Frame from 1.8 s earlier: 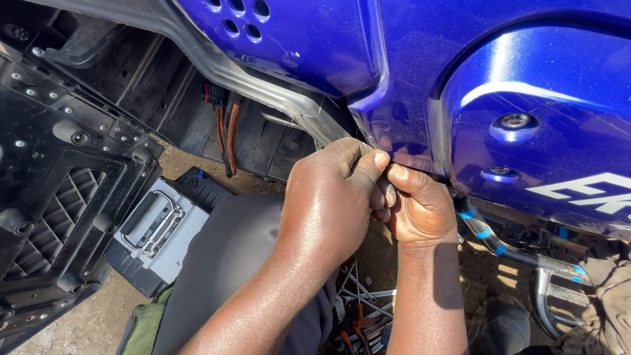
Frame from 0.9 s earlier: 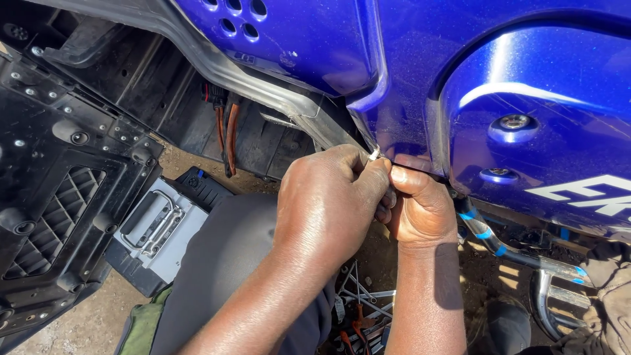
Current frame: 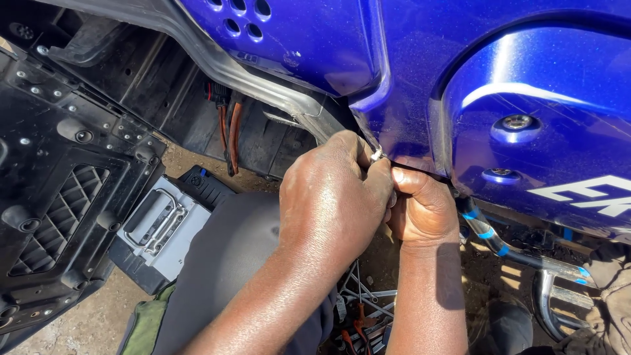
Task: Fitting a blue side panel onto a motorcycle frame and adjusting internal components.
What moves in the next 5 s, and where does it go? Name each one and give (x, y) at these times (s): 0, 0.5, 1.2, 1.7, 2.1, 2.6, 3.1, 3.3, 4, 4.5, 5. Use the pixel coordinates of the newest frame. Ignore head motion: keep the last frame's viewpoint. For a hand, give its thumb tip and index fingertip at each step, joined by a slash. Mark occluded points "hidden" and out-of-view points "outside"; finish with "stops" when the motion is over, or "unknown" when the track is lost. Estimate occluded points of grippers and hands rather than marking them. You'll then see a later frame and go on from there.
left hand: (381, 163)/(362, 181) (378, 166)/(352, 196) (378, 161)/(354, 181) (376, 161)/(361, 180) (378, 159)/(365, 183) (378, 158)/(376, 186) (378, 164)/(357, 199) (369, 165)/(367, 192) (383, 159)/(358, 174) (362, 172)/(353, 181) (378, 162)/(358, 176)
right hand: (394, 175)/(384, 173) (390, 178)/(380, 150) (397, 173)/(386, 133) (395, 175)/(400, 156) (393, 173)/(382, 183) (394, 170)/(378, 181) (394, 171)/(384, 173) (392, 171)/(387, 181) (393, 171)/(394, 136) (389, 171)/(384, 171) (388, 171)/(384, 152)

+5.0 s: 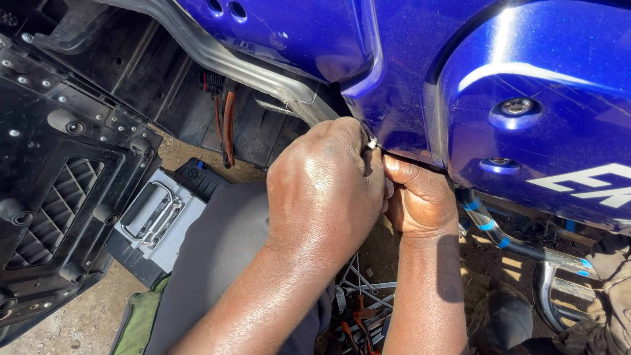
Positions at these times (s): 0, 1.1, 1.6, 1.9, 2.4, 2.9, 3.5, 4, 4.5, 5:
right hand: (385, 161)/(381, 142) (386, 161)/(379, 164) (387, 162)/(385, 126) (390, 163)/(388, 125) (391, 180)/(413, 145) (400, 162)/(404, 148) (400, 163)/(406, 149) (394, 161)/(394, 120) (400, 163)/(410, 121) (393, 162)/(410, 124)

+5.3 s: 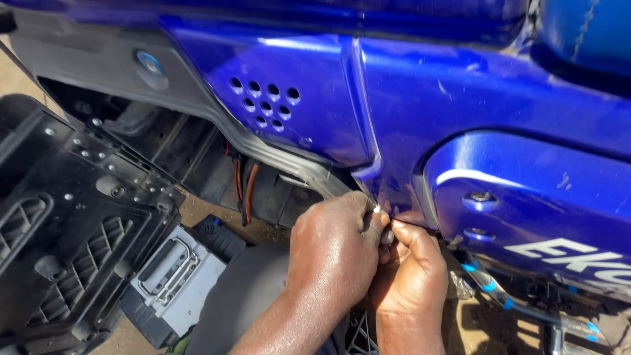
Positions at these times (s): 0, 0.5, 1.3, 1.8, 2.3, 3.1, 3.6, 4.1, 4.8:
left hand: (379, 213)/(362, 236) (375, 208)/(361, 226) (373, 210)/(362, 228) (374, 211)/(359, 229) (379, 206)/(374, 240) (371, 211)/(352, 226) (379, 203)/(378, 236) (370, 212)/(350, 228) (367, 212)/(369, 228)
right hand: (398, 227)/(404, 220) (394, 224)/(397, 207) (395, 227)/(401, 209) (394, 226)/(399, 210) (391, 224)/(386, 209) (392, 224)/(396, 213) (392, 221)/(381, 210) (391, 220)/(388, 220) (387, 217)/(390, 239)

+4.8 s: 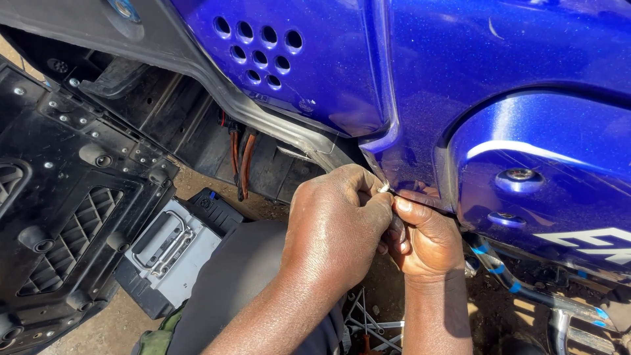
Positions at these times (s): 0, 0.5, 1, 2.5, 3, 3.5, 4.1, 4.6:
left hand: (379, 199)/(379, 216) (384, 192)/(369, 220) (381, 192)/(377, 211) (381, 193)/(364, 211) stops
right hand: (398, 204)/(399, 227) (398, 202)/(389, 188) (399, 202)/(403, 224) (401, 200)/(400, 211) (400, 202)/(397, 211) (401, 200)/(401, 209) (400, 201)/(400, 202) (399, 204)/(397, 207)

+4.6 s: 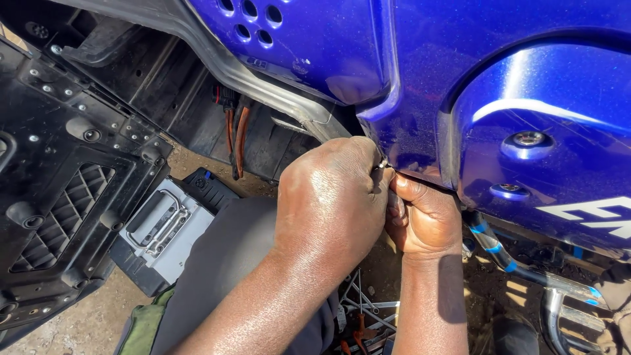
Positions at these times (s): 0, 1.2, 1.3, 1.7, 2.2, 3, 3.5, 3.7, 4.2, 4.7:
left hand: (380, 169)/(358, 186) (385, 163)/(379, 201) (383, 165)/(373, 187) (384, 167)/(364, 187) (384, 166)/(365, 186) (385, 164)/(373, 201) (388, 159)/(381, 191) (387, 161)/(378, 197) (385, 162)/(367, 189) (385, 167)/(371, 196)
right hand: (397, 181)/(395, 184) (397, 177)/(403, 206) (397, 178)/(404, 195) (399, 178)/(402, 198) (406, 182)/(408, 209) (399, 182)/(404, 171) (401, 180)/(388, 180) (400, 179)/(387, 183) (401, 180)/(396, 194) (404, 180)/(399, 208)

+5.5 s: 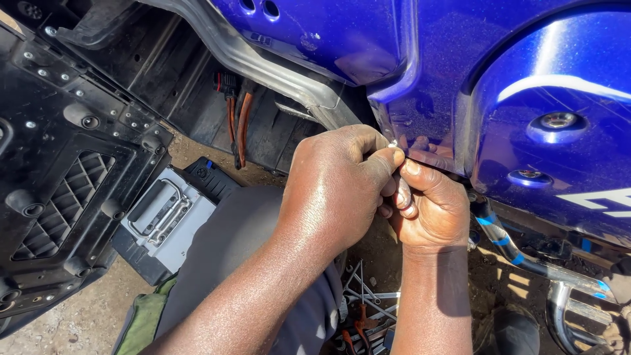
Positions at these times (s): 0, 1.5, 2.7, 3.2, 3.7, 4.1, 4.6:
left hand: (392, 154)/(387, 189) (395, 154)/(378, 176) (395, 154)/(371, 178) (397, 153)/(379, 176) (398, 154)/(379, 183) (392, 153)/(368, 179) (394, 153)/(373, 185)
right hand: (406, 166)/(416, 131) (411, 168)/(407, 188) (443, 192)/(453, 134) (426, 174)/(414, 138) (415, 172)/(423, 160) (411, 172)/(426, 146) (412, 170)/(415, 135)

